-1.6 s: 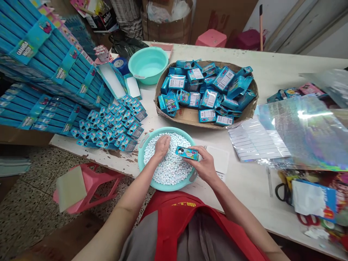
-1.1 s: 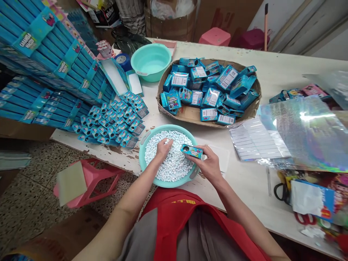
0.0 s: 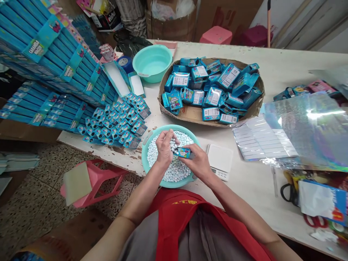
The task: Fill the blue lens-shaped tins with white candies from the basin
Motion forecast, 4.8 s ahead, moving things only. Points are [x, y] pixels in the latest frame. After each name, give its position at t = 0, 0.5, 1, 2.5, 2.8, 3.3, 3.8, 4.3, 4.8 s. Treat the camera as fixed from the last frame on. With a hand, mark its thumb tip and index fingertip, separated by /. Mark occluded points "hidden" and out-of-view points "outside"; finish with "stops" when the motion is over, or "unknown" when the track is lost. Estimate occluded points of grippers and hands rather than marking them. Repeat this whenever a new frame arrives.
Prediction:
blue candy tin: [182, 152] [182, 152] [184, 150] [227, 154] stops
blue candy tin: [211, 114] [211, 114] [211, 114] [221, 108] [214, 107] [200, 160] [200, 166] [181, 161] [182, 155]
left hand: [172, 128]/[172, 136] [171, 128]/[173, 140] [175, 128]/[174, 143] [217, 110]/[211, 102] [201, 117]/[198, 109] [176, 144]/[175, 138] [181, 142]/[175, 144] [170, 136]/[170, 140] [172, 130]/[170, 137]
right hand: [180, 155]/[182, 147] [180, 154]/[182, 147] [181, 155]/[182, 148] [240, 157]/[251, 151] [232, 147]/[242, 139] [187, 166]/[192, 155] [189, 167]/[193, 160] [176, 160]/[179, 153] [175, 156]/[177, 148]

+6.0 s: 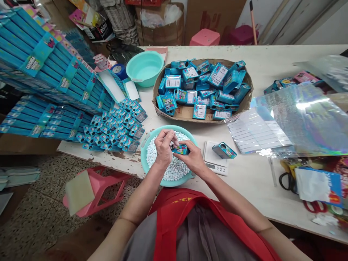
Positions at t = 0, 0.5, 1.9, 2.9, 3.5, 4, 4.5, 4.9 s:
blue candy tin: [224, 151] [224, 151] [224, 151] [224, 151] [224, 151] [227, 148] [200, 147] [196, 155]
blue candy tin: [180, 149] [186, 152] [182, 151] [179, 153] [194, 153] [248, 168] [222, 149] [222, 149]
left hand: [172, 130]/[173, 136] [169, 132]/[169, 136] [168, 129]/[169, 135] [170, 130]/[170, 136] [177, 122]/[178, 126] [221, 148]/[227, 144] [200, 151]/[199, 142] [175, 138]/[185, 141]
right hand: [174, 153]/[176, 145] [180, 155]/[183, 146] [176, 155]/[177, 147] [174, 155]/[175, 146] [196, 161]/[196, 148] [245, 168]/[251, 163] [215, 154]/[225, 143] [194, 159]/[199, 154]

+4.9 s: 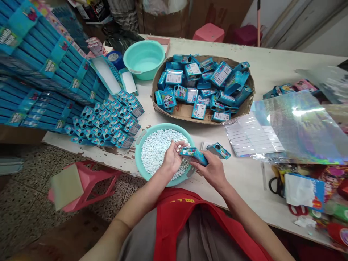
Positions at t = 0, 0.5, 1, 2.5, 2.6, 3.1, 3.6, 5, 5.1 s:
blue candy tin: [192, 155] [190, 153] [176, 141] [144, 119] stops
blue candy tin: [219, 151] [219, 151] [219, 151] [183, 155] [182, 154] [201, 150] [222, 153] [219, 154] [219, 154]
blue candy tin: [168, 99] [168, 99] [168, 99] [168, 99] [168, 99] [168, 99] [169, 98] [191, 161] [197, 163]
left hand: [173, 136]/[183, 140] [175, 138]/[181, 141] [176, 144]/[176, 133] [170, 130]/[171, 141] [171, 129]/[173, 141] [174, 128]/[173, 138] [174, 105]/[174, 86] [168, 140]/[165, 142] [164, 140]/[164, 142]
right hand: [191, 160]/[196, 155] [188, 159]/[193, 153] [190, 151]/[197, 138] [178, 157]/[182, 151] [177, 156]/[180, 150] [196, 152]/[201, 147] [220, 152]/[225, 148] [193, 159]/[196, 153] [205, 155]/[198, 151]

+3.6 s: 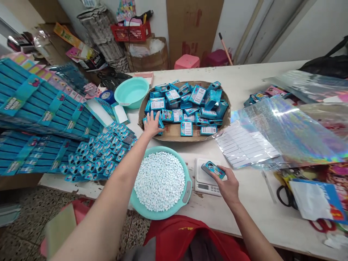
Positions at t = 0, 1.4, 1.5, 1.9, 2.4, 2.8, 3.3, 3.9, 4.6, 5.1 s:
blue candy tin: [157, 123] [182, 187] [186, 190] [182, 193] [174, 182] [166, 178] [165, 176] [165, 175] [165, 175] [176, 173]
left hand: [162, 129]/[159, 113] [160, 165]/[158, 168] [157, 166]/[157, 167] [151, 166]/[153, 167] [146, 161]/[148, 165] [145, 160]/[147, 165] [147, 155]/[149, 161] [148, 155]/[152, 161] [141, 155]/[147, 157] [168, 167]/[168, 165]
right hand: [212, 170]/[218, 165] [180, 187]/[184, 178] [189, 180]/[185, 176] [193, 173]/[166, 177] [169, 183]/[170, 168] [160, 183]/[163, 174] [160, 181]/[162, 172] [160, 180]/[162, 170] [163, 182]/[163, 172] [172, 179]/[176, 169]

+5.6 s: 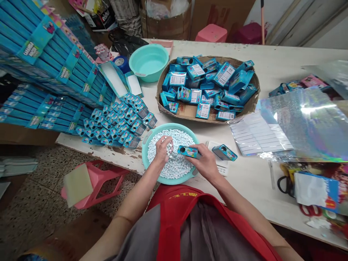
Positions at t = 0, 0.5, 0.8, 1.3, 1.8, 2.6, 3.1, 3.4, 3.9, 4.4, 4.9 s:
blue candy tin: [225, 153] [225, 153] [225, 153] [225, 153] [225, 153] [226, 147] [125, 148] [134, 146] stops
blue candy tin: [188, 152] [181, 151] [181, 150] [182, 150] [181, 152] [248, 169] [224, 154] [224, 154] [224, 153] [196, 149] [211, 152]
left hand: [171, 137]/[170, 141] [168, 130]/[168, 137] [170, 129]/[170, 135] [174, 128]/[171, 132] [165, 123]/[167, 130] [219, 147]/[218, 147] [124, 148]/[118, 149] [132, 149]/[128, 149] [169, 134]/[169, 141] [191, 125]/[192, 137] [186, 130]/[184, 135]
right hand: [186, 155]/[188, 148] [178, 155]/[179, 147] [178, 155]/[180, 146] [179, 154]/[180, 146] [178, 156]/[182, 148] [247, 170]/[254, 166] [237, 159]/[242, 155] [248, 162]/[247, 160] [223, 155]/[230, 151] [194, 153]/[198, 146] [211, 154]/[214, 148]

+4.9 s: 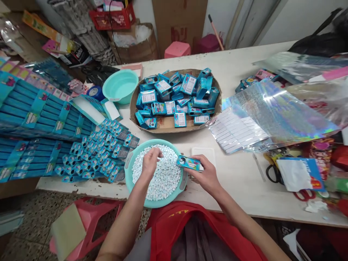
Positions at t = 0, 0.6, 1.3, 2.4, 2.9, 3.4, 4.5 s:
blue candy tin: [189, 163] [208, 158] stops
blue candy tin: [180, 120] [180, 119] [165, 179] [183, 168] [172, 172] [160, 175] [160, 166]
left hand: [159, 148]/[159, 153] [180, 118]/[179, 114] [158, 171]/[158, 169] [157, 159]/[156, 159] [149, 158]/[151, 160] [141, 157]/[141, 157] [138, 149]/[140, 155]
right hand: [187, 167]/[190, 160] [214, 160]/[223, 151] [165, 196]/[167, 175] [187, 163]/[191, 159] [166, 177]/[171, 169] [155, 180]/[157, 172] [157, 172]/[158, 163]

